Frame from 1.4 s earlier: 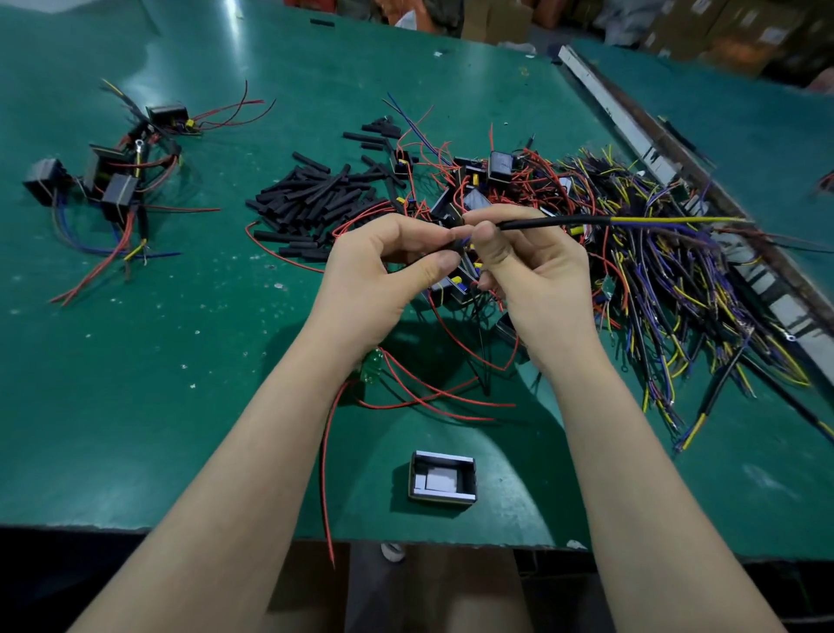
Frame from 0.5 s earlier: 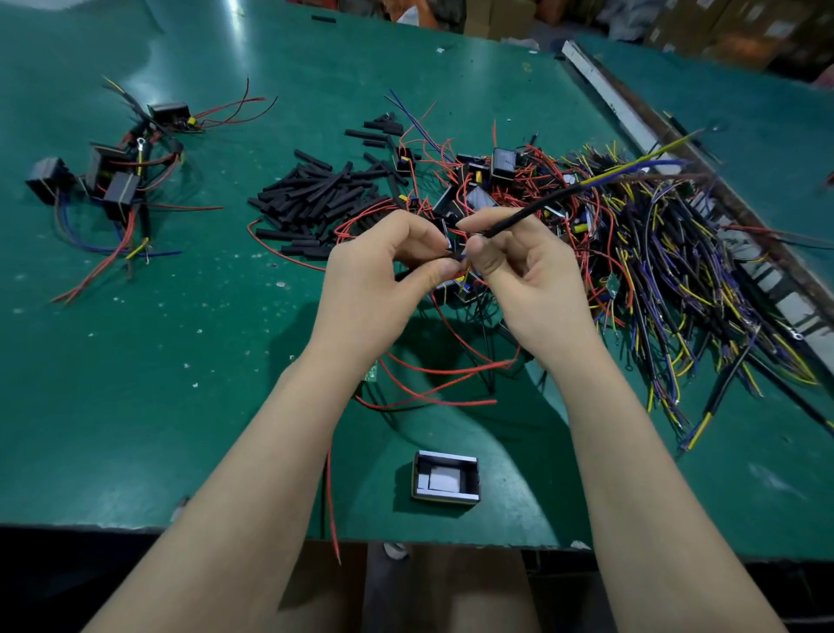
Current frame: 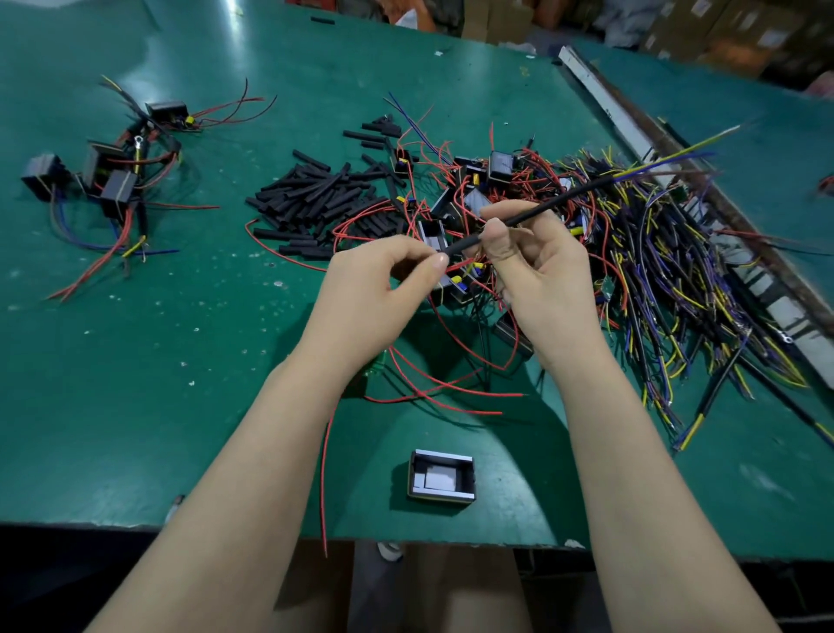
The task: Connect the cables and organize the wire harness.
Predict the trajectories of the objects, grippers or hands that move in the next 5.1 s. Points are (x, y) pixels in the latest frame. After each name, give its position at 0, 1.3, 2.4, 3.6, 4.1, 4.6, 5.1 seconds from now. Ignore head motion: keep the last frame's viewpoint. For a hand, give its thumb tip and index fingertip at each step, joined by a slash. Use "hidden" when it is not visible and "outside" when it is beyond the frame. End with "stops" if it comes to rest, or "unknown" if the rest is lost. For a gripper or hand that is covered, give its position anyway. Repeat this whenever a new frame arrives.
wire harness with black sleeved cable: (461, 244) (467, 242) (468, 247) (482, 263) (481, 255) (461, 236) (457, 238)
left hand: (442, 252)/(445, 262) (446, 246)/(451, 241) (438, 269)/(437, 256) (467, 271)/(459, 267) (457, 260)/(446, 261) (426, 234)/(424, 240) (427, 241)/(423, 246)
right hand: (488, 220)/(484, 216) (504, 208)/(506, 218) (509, 207)/(513, 223) (490, 222)/(516, 257) (498, 206)/(514, 244) (487, 218)/(484, 231) (479, 220)/(480, 233)

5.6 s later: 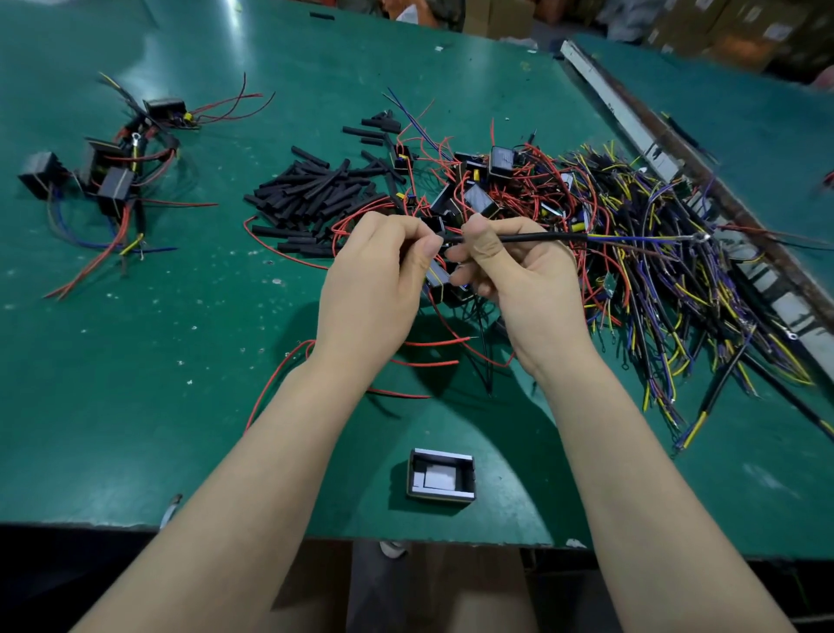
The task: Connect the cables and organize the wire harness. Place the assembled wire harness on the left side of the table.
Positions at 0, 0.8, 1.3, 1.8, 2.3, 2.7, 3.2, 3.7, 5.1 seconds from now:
wire harness with black sleeved cable: (452, 240) (460, 241) (460, 240) (467, 227) (469, 202) (448, 177) (383, 128) (310, 141) (167, 136)
left hand: (427, 234)/(423, 236) (426, 240)/(419, 246) (438, 244)/(430, 237) (364, 197)/(397, 262) (400, 308)/(369, 262) (370, 252)/(377, 278) (309, 178)/(309, 199) (233, 195)/(243, 195) (389, 207)/(399, 191)
right hand: (470, 217)/(469, 234) (497, 211)/(492, 234) (488, 215)/(482, 228) (533, 207)/(536, 209) (549, 187)/(530, 196) (541, 163)/(523, 170) (469, 117)/(471, 114) (392, 125)/(380, 124) (381, 172)/(367, 163)

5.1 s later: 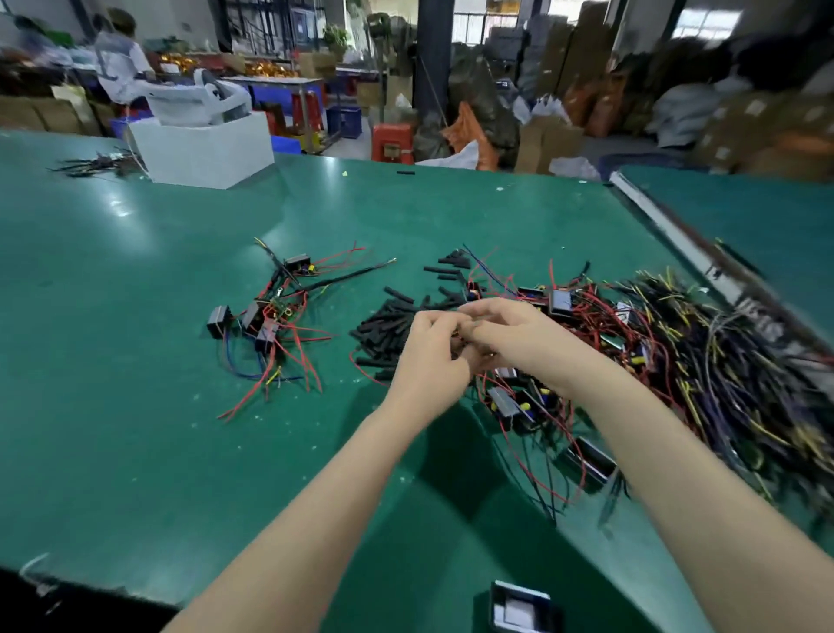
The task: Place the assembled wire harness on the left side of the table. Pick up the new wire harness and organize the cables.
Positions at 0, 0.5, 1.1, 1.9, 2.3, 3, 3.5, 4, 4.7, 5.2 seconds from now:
small open black case: (521, 610) (521, 610) (520, 581) (519, 560) (528, 360) (526, 370) stops
left hand: (468, 350)/(476, 335) (524, 393)/(535, 384) (524, 555)/(532, 555) (545, 574)/(543, 548) (536, 366)/(544, 331) (500, 354)/(512, 345) (498, 359)/(509, 350) (494, 358)/(507, 357) (469, 346)/(475, 337) (449, 322)/(462, 322)
right hand: (463, 327)/(452, 318) (569, 358)/(563, 344) (553, 392)/(536, 380) (561, 394)/(542, 381) (563, 391)/(544, 379) (556, 305)/(542, 298) (557, 290)/(571, 301) (613, 232)/(608, 253) (529, 314)/(543, 312) (536, 256)/(518, 239)

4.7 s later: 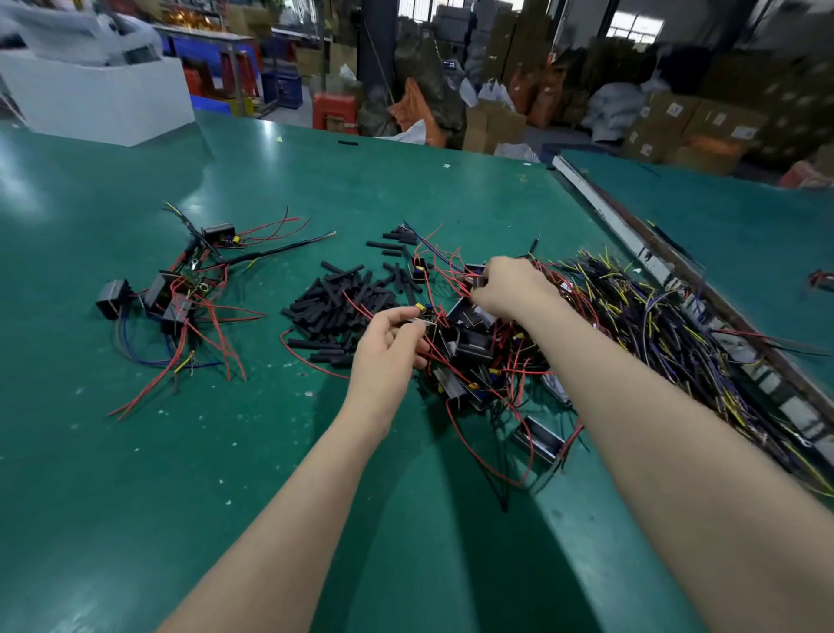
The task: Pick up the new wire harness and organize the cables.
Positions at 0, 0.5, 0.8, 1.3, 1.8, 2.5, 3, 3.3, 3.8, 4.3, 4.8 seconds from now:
black module with red wires: (417, 317) (407, 321) (421, 348) (409, 333) (406, 332) (384, 331) (418, 359) (422, 397) (406, 367) (402, 370) (387, 365)
small circuit board with red wires: hidden hidden hidden hidden hidden hidden hidden hidden (494, 327) (492, 341) (549, 301)
left hand: (416, 322)/(422, 313) (394, 296)/(408, 297) (428, 325)/(435, 310) (406, 319)/(419, 304) (400, 326)/(408, 304) (397, 305)/(381, 294) (419, 301)/(448, 319) (454, 345)/(479, 349) (411, 309)/(422, 281) (408, 304)/(426, 296) (386, 295)/(398, 301)
right hand: (478, 290)/(491, 288) (487, 224)/(468, 205) (523, 277)/(518, 267) (567, 312)/(575, 319) (688, 194)/(667, 215) (526, 330)/(521, 330) (571, 300)/(565, 294) (577, 311)/(569, 294) (516, 343)/(507, 323) (493, 351)/(499, 300) (532, 310)/(548, 296)

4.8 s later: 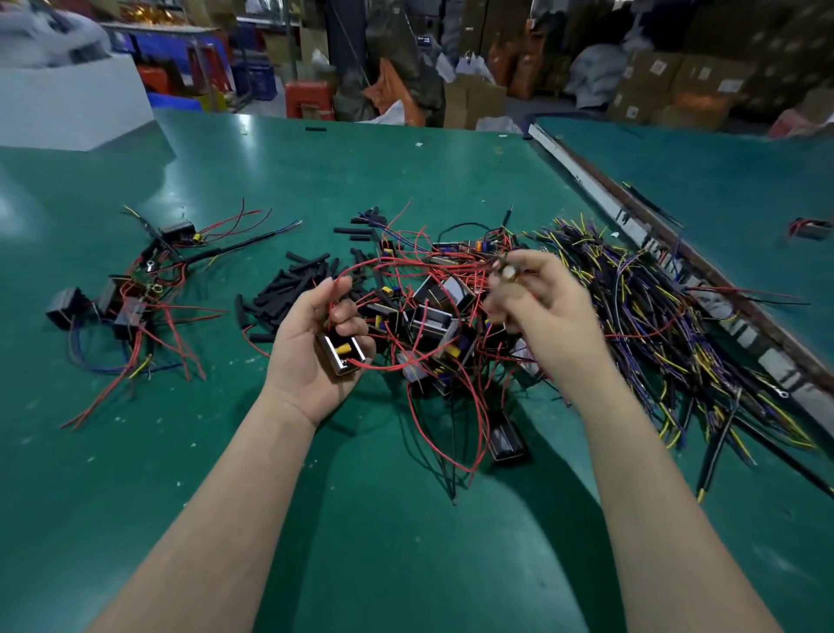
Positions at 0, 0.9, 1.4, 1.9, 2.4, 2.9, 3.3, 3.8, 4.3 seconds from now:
black module with red wires: (341, 352) (325, 345) (340, 367) (326, 349) (344, 423) (366, 426) (362, 409) (372, 414) (410, 329)
black module with red wires: hidden hidden (450, 338) (461, 347) (526, 350) (488, 365) (459, 351) (432, 353) (421, 358)
small circuit board with red wires: (504, 271) (599, 251) (498, 287) hidden hidden hidden hidden hidden hidden
left hand: (335, 281)/(346, 285) (330, 282)/(324, 260) (375, 320)/(402, 289) (345, 300)/(366, 267) (379, 315)/(429, 343) (398, 300)/(423, 331) (383, 297)/(388, 305) (407, 305)/(412, 309) (325, 263)/(328, 264)
right hand: (488, 283)/(501, 267) (615, 240)/(622, 240) (490, 302)/(529, 243) (460, 294)/(446, 296) (485, 294)/(485, 306) (459, 310)/(445, 316) (445, 291)/(438, 271) (404, 306)/(407, 299) (516, 243)/(526, 250)

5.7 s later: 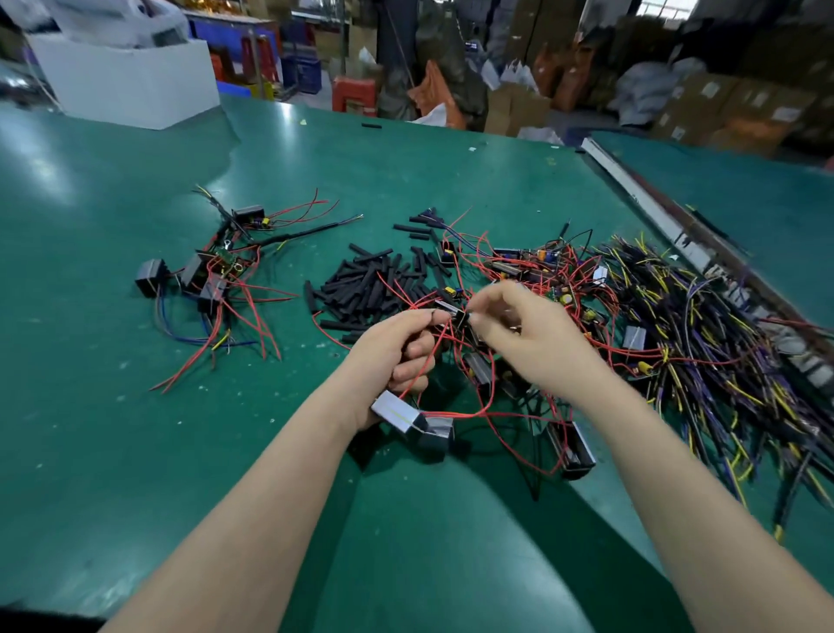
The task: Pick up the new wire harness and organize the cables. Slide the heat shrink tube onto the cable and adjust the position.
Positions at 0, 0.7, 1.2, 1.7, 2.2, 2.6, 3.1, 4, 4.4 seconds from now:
black heat shrink tube: hidden (438, 257) (492, 280) (481, 278) (482, 279) (473, 284) (467, 290) (471, 311) (452, 322)
left hand: (430, 312)/(448, 321) (424, 299)/(440, 309) (440, 310)/(459, 309) (442, 312)/(459, 311) (445, 310)/(463, 309) (437, 302)/(443, 312) (444, 306)/(450, 329) (444, 341)/(452, 344) (451, 355)/(431, 326)
right hand: (470, 315)/(468, 312) (450, 272)/(433, 250) (508, 266)/(519, 243) (492, 265)/(500, 236) (495, 265)/(496, 238) (483, 272)/(483, 252) (476, 281)/(474, 257) (484, 292)/(485, 275) (451, 307)/(472, 268)

